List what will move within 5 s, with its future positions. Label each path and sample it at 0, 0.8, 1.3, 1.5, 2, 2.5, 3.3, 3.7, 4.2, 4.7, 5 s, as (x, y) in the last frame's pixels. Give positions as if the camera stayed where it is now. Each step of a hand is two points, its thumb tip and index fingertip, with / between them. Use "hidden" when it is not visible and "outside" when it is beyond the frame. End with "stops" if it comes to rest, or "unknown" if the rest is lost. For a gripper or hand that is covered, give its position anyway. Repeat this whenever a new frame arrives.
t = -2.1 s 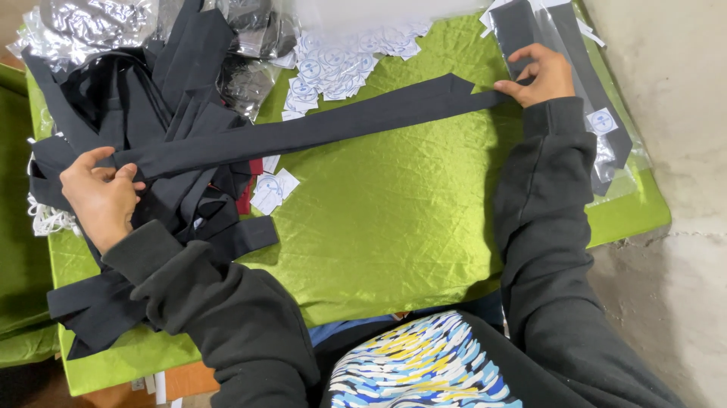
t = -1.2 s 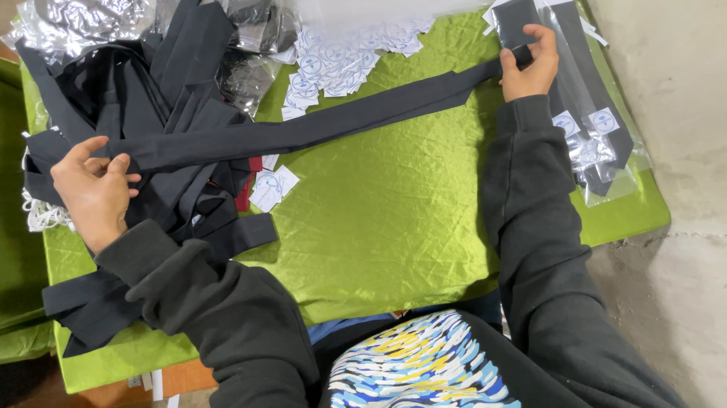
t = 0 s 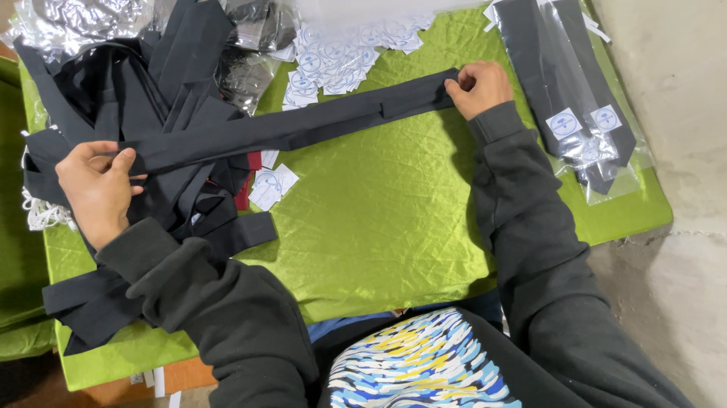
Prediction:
black necktie: (298, 127) (302, 144) (350, 185) (352, 182) (348, 187) (348, 186) (362, 178) (351, 178) (355, 175) stops
left hand: (131, 151)/(121, 149) (140, 208)/(120, 197) (246, 309)/(247, 304) (246, 312)/(244, 327) (254, 313)/(251, 317) (250, 304)/(244, 292) (296, 258)/(279, 251) (423, 125)/(402, 100) (419, 116)/(410, 101) (397, 122)/(408, 100) (432, 115)/(415, 99)
right hand: (448, 79)/(463, 92) (458, 63)/(464, 54) (462, 49)/(464, 40) (462, 47)/(462, 41) (444, 54)/(445, 50) (442, 82)/(432, 63) (484, 58)/(469, 52) (457, 63)/(454, 60) (452, 67)/(455, 64) (450, 67)/(456, 64) (462, 55)/(468, 63)

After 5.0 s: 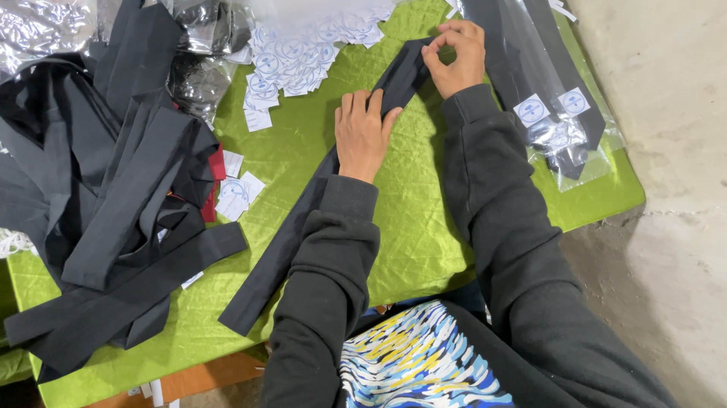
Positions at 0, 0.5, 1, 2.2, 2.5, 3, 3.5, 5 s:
black necktie: (327, 172) (325, 171) (325, 171) (327, 183) (328, 181) (325, 183) (329, 177) (345, 164)
left hand: (398, 109)/(378, 94) (384, 110)/(378, 95) (381, 115)/(380, 107) (295, 248)/(284, 233) (235, 307)/(210, 303) (219, 317)/(185, 304) (221, 289)/(198, 277) (303, 236)/(311, 204)
right hand: (425, 44)/(432, 51) (420, 49)/(425, 49) (426, 46)/(430, 46) (402, 65)/(403, 60) (404, 64)/(403, 56) (404, 63)/(403, 57) (293, 340)/(264, 301) (317, 246)/(286, 226)

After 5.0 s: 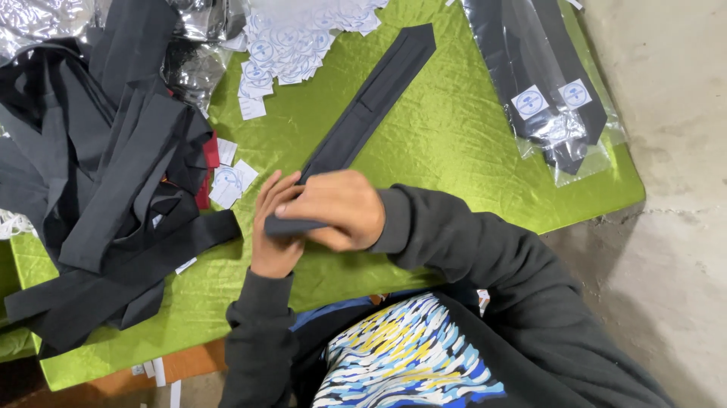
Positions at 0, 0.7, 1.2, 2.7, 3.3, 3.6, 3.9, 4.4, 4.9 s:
black necktie: (338, 150) (381, 100) (380, 112) (383, 115) (377, 126) (364, 138) (342, 136) (379, 110) (388, 114)
left hand: (298, 222)/(307, 191) (334, 171)/(326, 172) (352, 180)/(340, 151) (375, 118)/(359, 87) (355, 104)/(345, 82) (352, 106)/(351, 93) (331, 108)/(354, 90) (393, 163)/(407, 162) (370, 136)/(363, 95)
right hand: (304, 230)/(274, 209) (428, 33)/(424, 11) (411, 38)/(431, 51) (377, 65)/(384, 31) (358, 81)/(377, 34) (360, 101)/(345, 64) (372, 70)/(375, 90) (376, 64)/(369, 67) (379, 64)/(377, 64)

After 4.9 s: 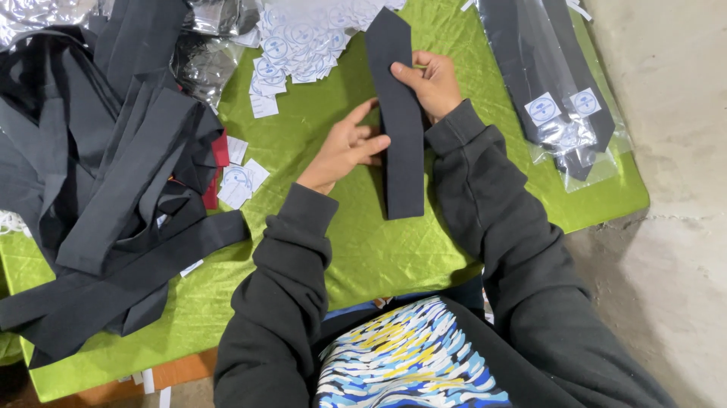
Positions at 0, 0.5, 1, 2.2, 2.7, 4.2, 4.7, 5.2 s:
black necktie: (401, 117) (373, 155) stops
white square label with blue round logo: (237, 185) (237, 185) (237, 185) (243, 181) (241, 182) (360, 103) (358, 95) (362, 111)
left hand: (388, 138)/(378, 97) (346, 109)/(327, 81) (340, 102)/(317, 74) (260, 199)/(241, 175) (241, 197)/(243, 180) (350, 110)/(360, 94) (350, 106)/(359, 92) (356, 106)/(354, 87)
right hand: (394, 67)/(391, 67) (363, 103)/(377, 113) (372, 94)/(375, 97) (417, 53)/(420, 62) (414, 55)/(417, 63) (388, 74)/(391, 79) (376, 86)/(377, 79) (363, 100)/(369, 104)

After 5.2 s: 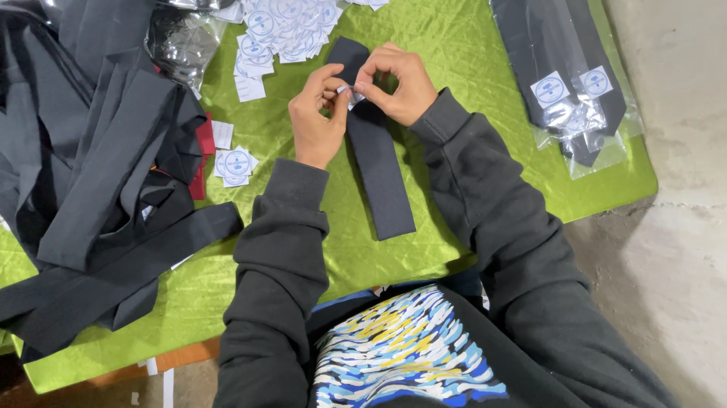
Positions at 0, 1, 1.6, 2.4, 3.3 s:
white square label with blue round logo: (351, 95) (354, 79) (350, 79) (351, 83) (354, 84)
left hand: (346, 89)/(343, 69) (341, 87)/(332, 64) (350, 86)/(352, 97) (341, 83)/(339, 86) (334, 87)/(337, 88)
right hand: (353, 83)/(359, 88) (361, 76)/(371, 87) (358, 82)/(367, 83) (361, 75)/(357, 57) (363, 68)/(367, 57)

